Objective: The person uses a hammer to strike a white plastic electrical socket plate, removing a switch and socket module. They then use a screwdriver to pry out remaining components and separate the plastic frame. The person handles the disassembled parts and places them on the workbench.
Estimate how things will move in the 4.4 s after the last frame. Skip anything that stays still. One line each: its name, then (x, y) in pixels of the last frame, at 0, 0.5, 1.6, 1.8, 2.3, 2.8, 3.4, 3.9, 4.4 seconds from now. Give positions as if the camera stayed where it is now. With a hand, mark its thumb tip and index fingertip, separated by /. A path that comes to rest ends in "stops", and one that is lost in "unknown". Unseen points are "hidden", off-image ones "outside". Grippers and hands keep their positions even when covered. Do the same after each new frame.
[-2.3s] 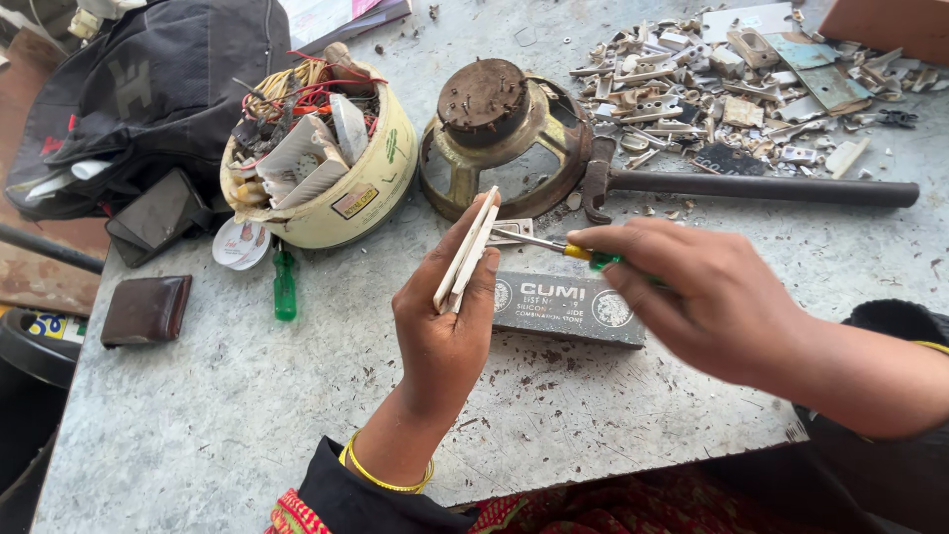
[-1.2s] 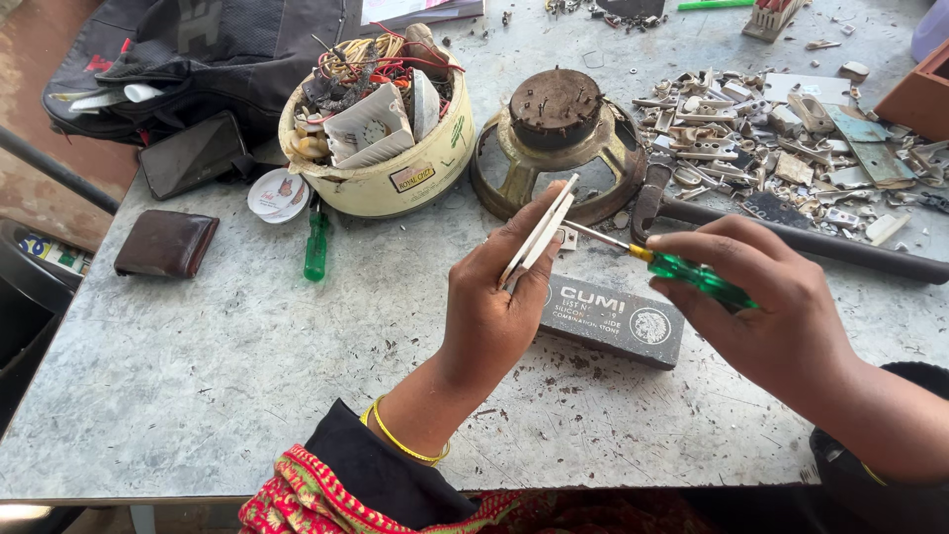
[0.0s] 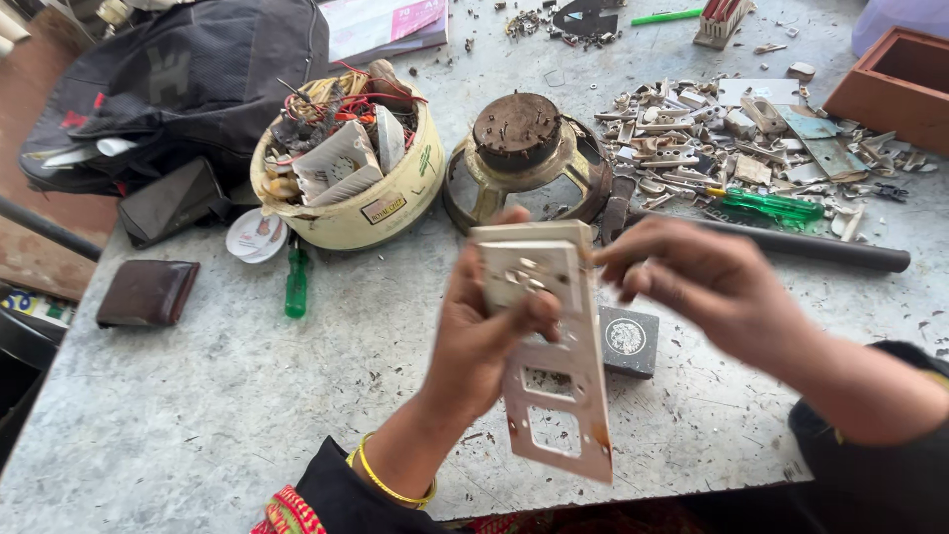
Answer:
white plastic switch plate frame: (552, 353) (579, 381) (586, 367) (586, 364) (613, 358) (607, 358) (602, 362) stops
square white socket module: (528, 282) (573, 305) (596, 283) (597, 284) (622, 288) (619, 291) (617, 293) (621, 284) (616, 293)
left hand: (539, 302)/(518, 217) (579, 329)/(567, 276) (589, 336)/(575, 253) (587, 331)/(593, 260) (596, 333)/(601, 269) stops
right hand: (640, 278)/(611, 268) (630, 315)/(600, 297) (613, 302)/(625, 263) (615, 297)/(621, 268) (619, 292)/(623, 271) (620, 293)/(614, 270) stops

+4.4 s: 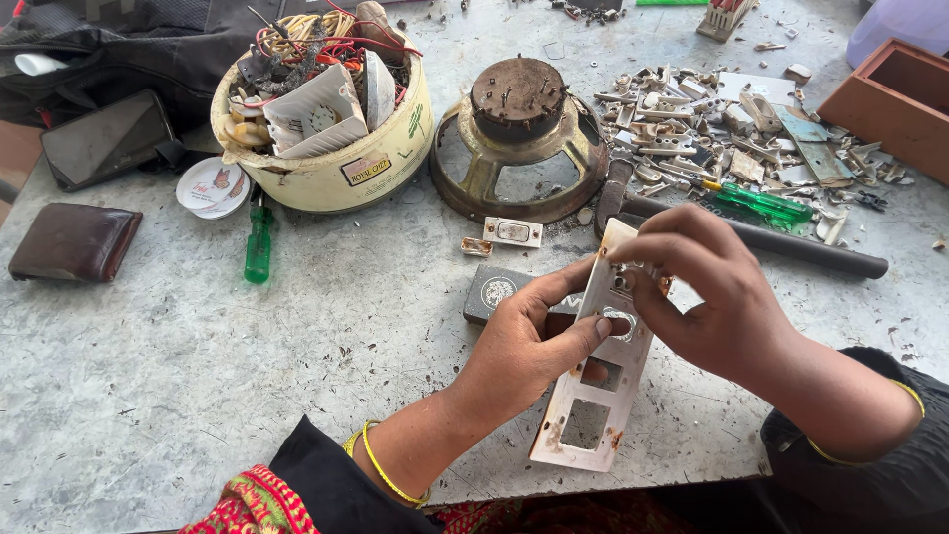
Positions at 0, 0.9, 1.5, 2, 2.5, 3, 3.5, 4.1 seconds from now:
white plastic switch plate frame: (601, 349) (601, 351) (599, 351) (596, 341) (540, 286) (439, 230) (431, 233) (442, 247)
square white socket module: (626, 277) (629, 280) (617, 279) (623, 263) (550, 195) (427, 136) (432, 147) (452, 155)
left hand: (605, 324)/(610, 258) (600, 319)/(606, 258) (588, 307)/(593, 248) (569, 292)/(584, 239) (500, 238)/(520, 192) (385, 180)/(395, 143) (389, 188)/(399, 155) (409, 192)/(423, 155)
right hand: (627, 280)/(623, 258) (632, 269)/(633, 250) (628, 285)/(621, 265) (659, 218)/(645, 211) (634, 241)/(626, 228) (570, 121)/(570, 108) (605, 286)/(592, 276) (582, 74)/(572, 44)

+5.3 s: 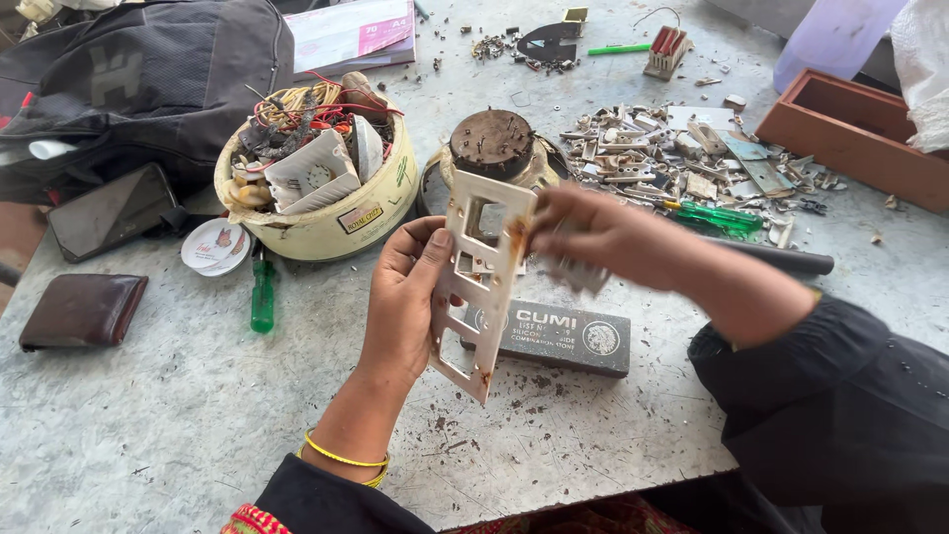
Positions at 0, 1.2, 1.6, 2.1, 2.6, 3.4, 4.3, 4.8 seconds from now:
white plastic switch plate frame: (479, 282) (686, 75) (694, 121) stops
square white socket module: (575, 267) (704, 166) stops
small white rectangular switch module: (498, 264) (498, 264) (501, 265) (523, 257) (525, 274) (524, 273) (533, 319) (530, 318)
left hand: (446, 235)/(454, 223) (454, 242)/(452, 213) (482, 275)/(478, 245) (505, 276)/(500, 252) (523, 299)/(521, 256) (499, 276)/(516, 263) (524, 343)/(525, 304) (516, 308)/(521, 286)
right hand: (550, 236)/(525, 216) (712, 114)/(708, 101) (550, 258)/(535, 237) (546, 275)/(538, 249) (546, 295)/(543, 262) (553, 281)/(537, 260) (577, 292)/(560, 262) (676, 217)/(683, 201)

